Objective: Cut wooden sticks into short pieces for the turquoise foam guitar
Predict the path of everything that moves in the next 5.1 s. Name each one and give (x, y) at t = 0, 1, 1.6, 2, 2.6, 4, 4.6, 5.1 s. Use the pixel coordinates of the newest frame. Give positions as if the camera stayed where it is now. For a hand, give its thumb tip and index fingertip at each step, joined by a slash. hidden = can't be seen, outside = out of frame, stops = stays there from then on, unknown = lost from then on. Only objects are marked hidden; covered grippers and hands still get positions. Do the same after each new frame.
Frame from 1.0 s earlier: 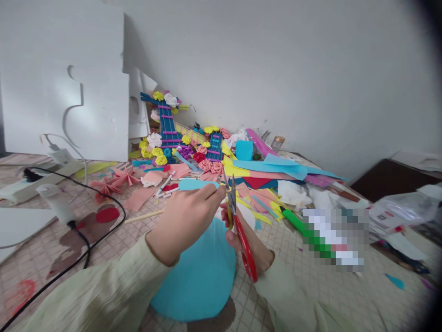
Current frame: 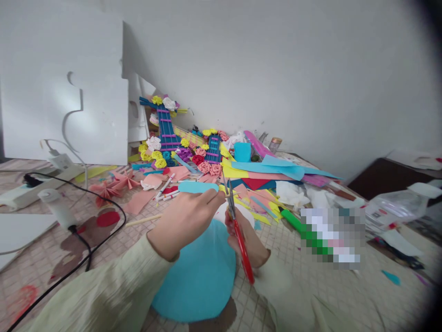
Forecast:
long wooden stick: (178, 210) (180, 211) (181, 211) (199, 212) (199, 212) (174, 216) stops
left hand: (212, 203)/(218, 203) (213, 203)/(219, 202) (217, 206)/(218, 209) (238, 228)/(236, 203) (243, 227)/(233, 205) (218, 204)/(221, 199) (214, 204)/(219, 204) (211, 208)/(217, 204)
right hand: (227, 239)/(227, 223) (223, 235)/(219, 210) (231, 238)/(229, 219) (228, 231)/(232, 206) unknown

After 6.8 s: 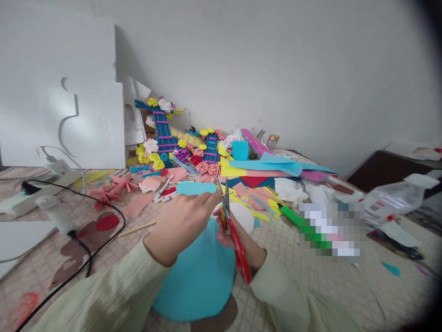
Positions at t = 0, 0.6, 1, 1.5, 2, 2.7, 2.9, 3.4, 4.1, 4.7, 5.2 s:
right hand: (215, 233)/(216, 218) (217, 231)/(215, 219) (218, 229)/(215, 220) (219, 243)/(222, 227) (216, 240)/(221, 226) (216, 234)/(219, 222) (216, 232)/(217, 219) (217, 231)/(217, 216) (221, 229)/(216, 218) (219, 238)/(221, 225) (218, 235)/(222, 225)

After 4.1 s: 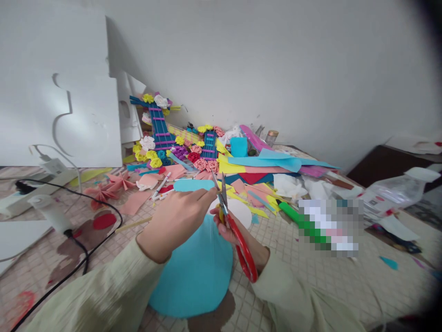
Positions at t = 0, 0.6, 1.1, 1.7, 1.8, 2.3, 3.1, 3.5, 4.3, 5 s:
right hand: (217, 226)/(213, 215) (215, 235)/(218, 222) (215, 232)/(219, 221) (217, 235)/(220, 222) (220, 240)/(222, 224) (215, 235)/(219, 220) (219, 239)/(224, 224) (214, 232)/(217, 218) (214, 235)/(218, 219) (218, 234)/(221, 216)

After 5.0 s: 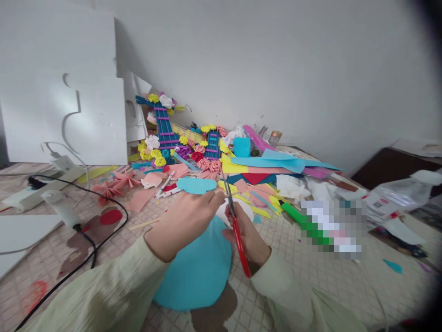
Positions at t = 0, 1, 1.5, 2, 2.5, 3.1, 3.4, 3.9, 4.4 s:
left hand: (208, 206)/(215, 204) (219, 207)/(225, 205) (220, 210)/(226, 206) (215, 205)/(219, 198) (209, 206)/(215, 203) (210, 205)/(218, 199) (208, 207)/(217, 201) (208, 206)/(216, 203) (217, 206)/(217, 200)
right hand: (221, 232)/(225, 214) (218, 233)/(228, 197) (224, 232)/(226, 209) (221, 231)/(224, 213) (220, 231)/(219, 213) (222, 234)/(228, 221) (219, 232)/(219, 215) (221, 236)/(223, 217) (225, 234)/(229, 222)

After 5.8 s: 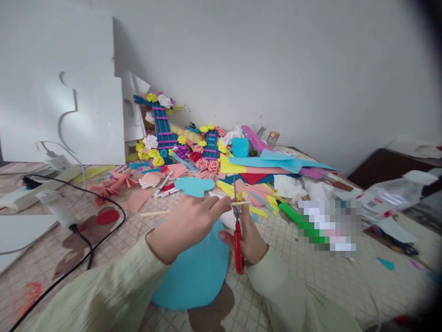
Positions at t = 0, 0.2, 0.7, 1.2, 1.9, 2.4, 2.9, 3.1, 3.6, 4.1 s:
red and yellow scissors: (238, 226) (239, 226) (238, 227) (237, 226) (249, 208) (251, 220) (249, 225) stops
long wooden stick: (195, 208) (196, 208) (185, 212) (181, 212) (190, 202) (173, 213) (165, 218) (167, 217) (168, 219) (158, 227)
left hand: (221, 209)/(224, 206) (221, 208)/(225, 206) (210, 207)/(218, 205) (208, 205)/(215, 202) (213, 186)/(212, 205) (203, 197)/(204, 203) (186, 209)/(188, 215) (182, 213)/(183, 219) (185, 216)/(187, 222) (191, 225)/(193, 227)
right hand: (219, 234)/(232, 194) (218, 235)/(232, 194) (226, 238)/(226, 215) (224, 236)/(221, 217) (245, 215)/(249, 205) (254, 232)/(251, 217) (192, 204)/(192, 207) (203, 199)/(203, 205) (242, 226)/(250, 230) (197, 215)/(200, 232)

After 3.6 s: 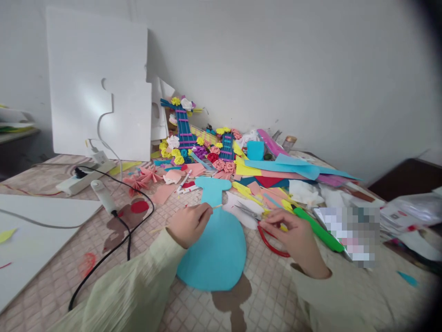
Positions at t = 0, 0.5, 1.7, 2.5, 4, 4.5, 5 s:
long wooden stick: (195, 212) (188, 218) (190, 221) (192, 222) (193, 222) (205, 212) (210, 223)
short wooden stick piece: hidden hidden hidden hidden hidden (228, 209) (223, 221)
left hand: (211, 211)/(211, 216) (216, 219)/(216, 222) (212, 222)/(213, 223) (214, 224)/(216, 226) (213, 222)/(218, 219) (212, 211)/(218, 208) (225, 224)/(220, 227)
right hand: (263, 224)/(270, 229) (223, 210)/(224, 226) (219, 219)/(226, 224) (223, 222)/(226, 226) (222, 218)/(226, 224) (231, 211)/(225, 214) (223, 225)/(221, 230)

